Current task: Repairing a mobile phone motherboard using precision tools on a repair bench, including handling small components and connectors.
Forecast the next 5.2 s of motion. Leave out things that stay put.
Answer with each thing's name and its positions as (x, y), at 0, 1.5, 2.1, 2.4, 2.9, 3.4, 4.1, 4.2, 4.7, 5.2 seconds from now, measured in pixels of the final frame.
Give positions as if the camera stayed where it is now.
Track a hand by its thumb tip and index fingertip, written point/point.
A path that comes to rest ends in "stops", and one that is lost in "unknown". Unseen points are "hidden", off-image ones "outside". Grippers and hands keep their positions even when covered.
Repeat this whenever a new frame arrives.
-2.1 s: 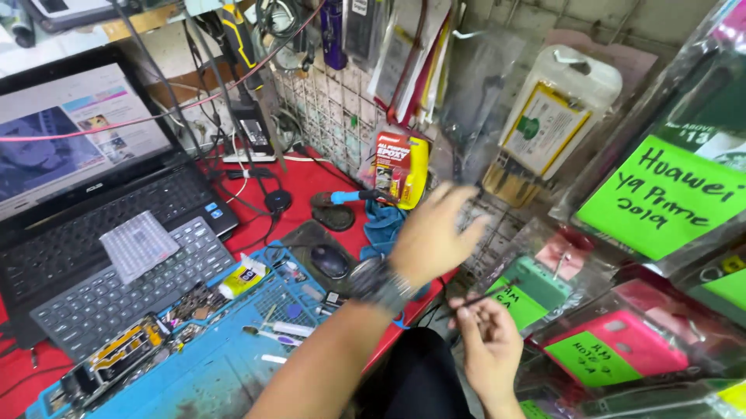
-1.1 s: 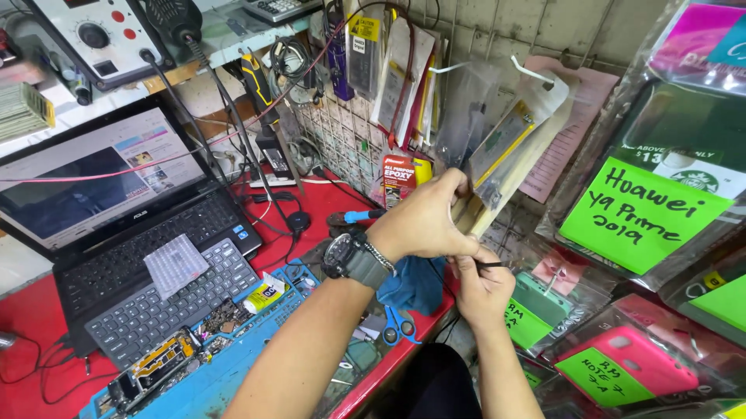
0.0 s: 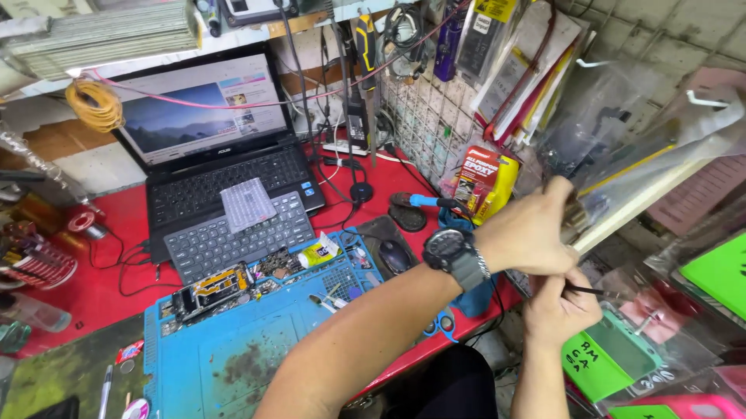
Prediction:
thin black tool: (583, 290) (637, 215) hidden hidden hidden hidden hidden hidden hidden hidden
beige tool case with clear cover: (579, 221) (561, 211) (561, 211) (563, 212) (562, 211) (560, 209) (545, 215) (547, 217) (553, 221) (557, 223)
left hand: (561, 251)/(561, 203) (556, 237)/(548, 194) (556, 237)/(547, 194) (557, 238)/(548, 195) (556, 242)/(550, 200) (553, 240)/(547, 200) (554, 245)/(547, 197) (553, 246)/(555, 195) (554, 252)/(556, 200) (555, 262)/(554, 202)
right hand: (560, 265)/(552, 260) (609, 240)/(618, 231) (628, 212)/(617, 219) (622, 212)/(611, 234) (640, 209)/(636, 229) (628, 196)/(638, 216) (588, 210)/(630, 204) (584, 219)/(591, 222) (594, 226)/(573, 244) (657, 185)/(646, 183)

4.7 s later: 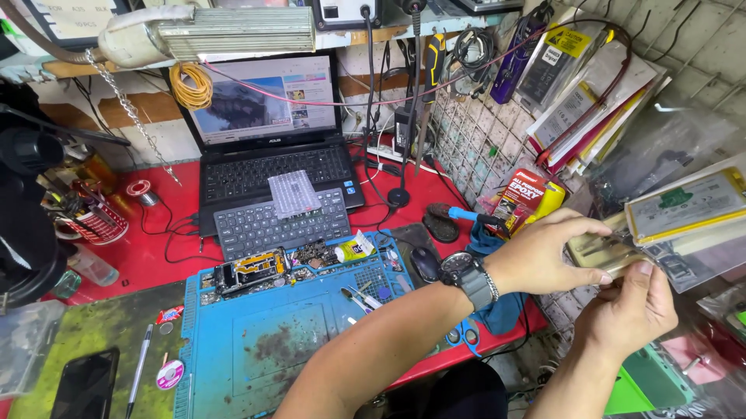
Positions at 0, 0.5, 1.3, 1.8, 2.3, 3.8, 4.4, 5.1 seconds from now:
white and purple toothbrush: (357, 301) (357, 301) (357, 301) (357, 301) (357, 301) outside outside outside
metal tweezers: (352, 321) (352, 321) (352, 321) (352, 321) (352, 321) (352, 321) (343, 347) outside
left hand: (604, 281)/(610, 232) (602, 291)/(608, 234) (587, 261)/(588, 256) (456, 371)/(465, 383) outside outside outside (257, 416)/(269, 413)
right hand: (645, 262)/(621, 277) (719, 231)/(705, 227) (687, 249)/(688, 248) (607, 262)/(609, 254) (613, 259)/(610, 250) (358, 375)/(363, 362) (378, 350)/(379, 353) outside

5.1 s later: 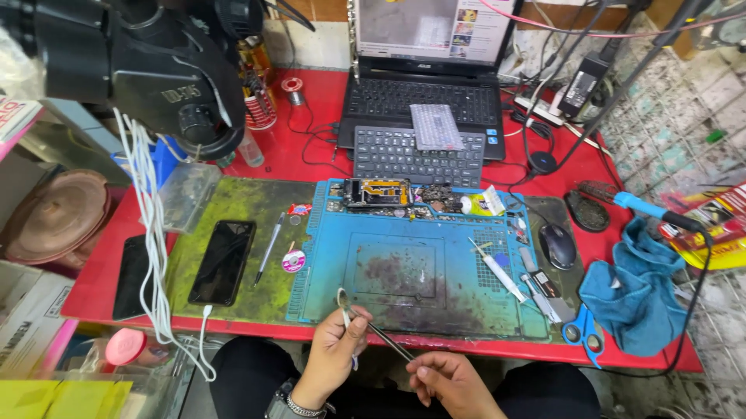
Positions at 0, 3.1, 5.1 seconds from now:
left hand: (362, 319)/(371, 321) (250, 71)/(232, 67) (244, 74)/(247, 83)

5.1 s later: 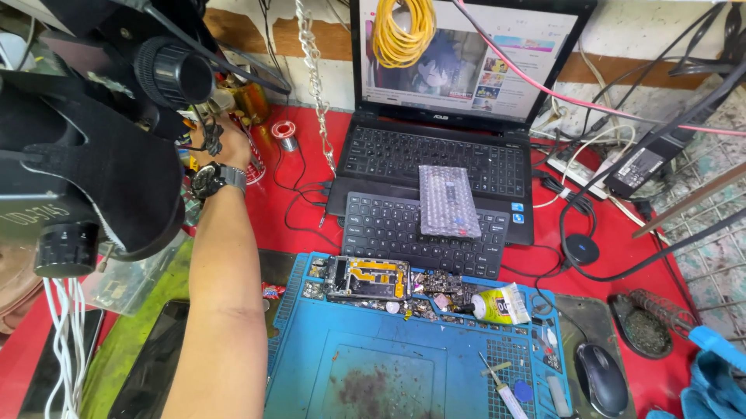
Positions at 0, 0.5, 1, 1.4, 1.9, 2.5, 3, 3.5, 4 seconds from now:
white flux syringe: (509, 399) (509, 399) (509, 399) (509, 399) (509, 399) outside outside outside outside
left hand: (225, 115)/(229, 124) (216, 84)/(169, 88) (245, 121)/(191, 115) (373, 240)/(361, 209) outside/(538, 391) (498, 391)/(523, 380) outside outside outside

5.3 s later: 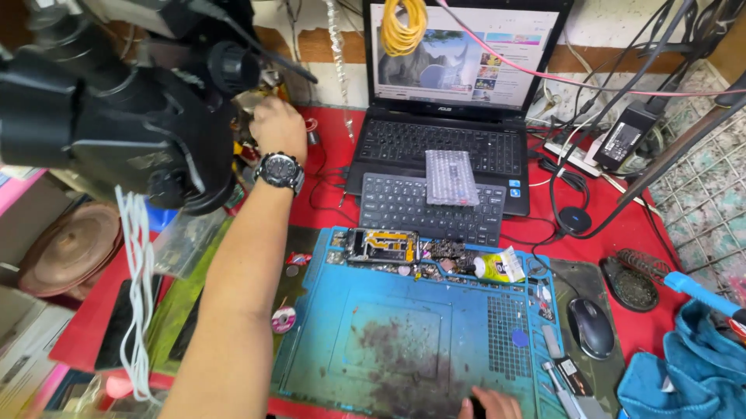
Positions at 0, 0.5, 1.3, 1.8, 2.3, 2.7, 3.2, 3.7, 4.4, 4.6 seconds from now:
small metal cylinder tool: (567, 396) (567, 396) (567, 396) (575, 412) outside outside (558, 243) (537, 241) stops
flat pry blade with black handle: (572, 377) (572, 377) (572, 377) (565, 381) (558, 385) (551, 389) (364, 358) stops
left hand: (284, 116)/(276, 108) (262, 112)/(253, 115) (424, 232)/(425, 223) (568, 375)/(583, 387) (575, 390)/(584, 393) (525, 386)/(527, 374) (352, 385)/(347, 352) stops

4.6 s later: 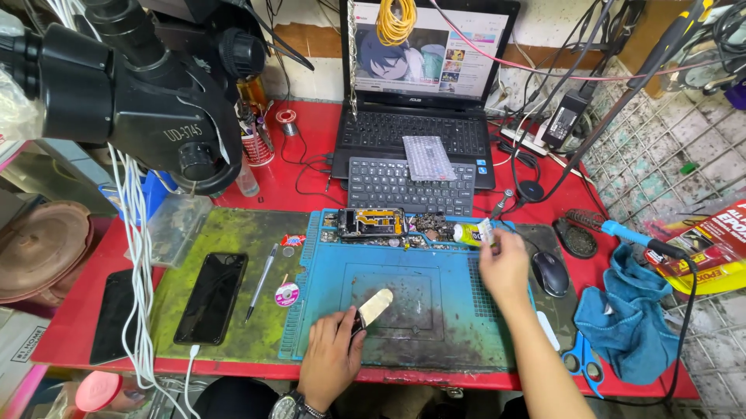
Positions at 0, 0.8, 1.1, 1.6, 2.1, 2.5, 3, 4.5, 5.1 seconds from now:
flat pry blade with black handle: (372, 311) (397, 329) (515, 296) (523, 317) (525, 323) (529, 332) (533, 328) (529, 333) (529, 333)
blue-handled scissors: (582, 358) (582, 358) (582, 358) (582, 358) (582, 358) (582, 358) (582, 358) (598, 346) (650, 336)
left hand: (364, 335)/(353, 308) (377, 356)/(367, 318) (378, 353)/(366, 324) (377, 350)/(367, 325) (378, 349)/(367, 325) (378, 348)/(368, 326) (379, 349)/(369, 325) (369, 346)/(358, 325) (365, 344)/(359, 325)
right hand: (486, 245)/(494, 232) (397, 339)/(393, 321) (514, 305)/(517, 291) (521, 328)/(537, 312) (519, 331)/(535, 318) (524, 347)/(537, 333) (529, 342)/(543, 328) (594, 368)/(607, 346) (642, 354)/(642, 354)

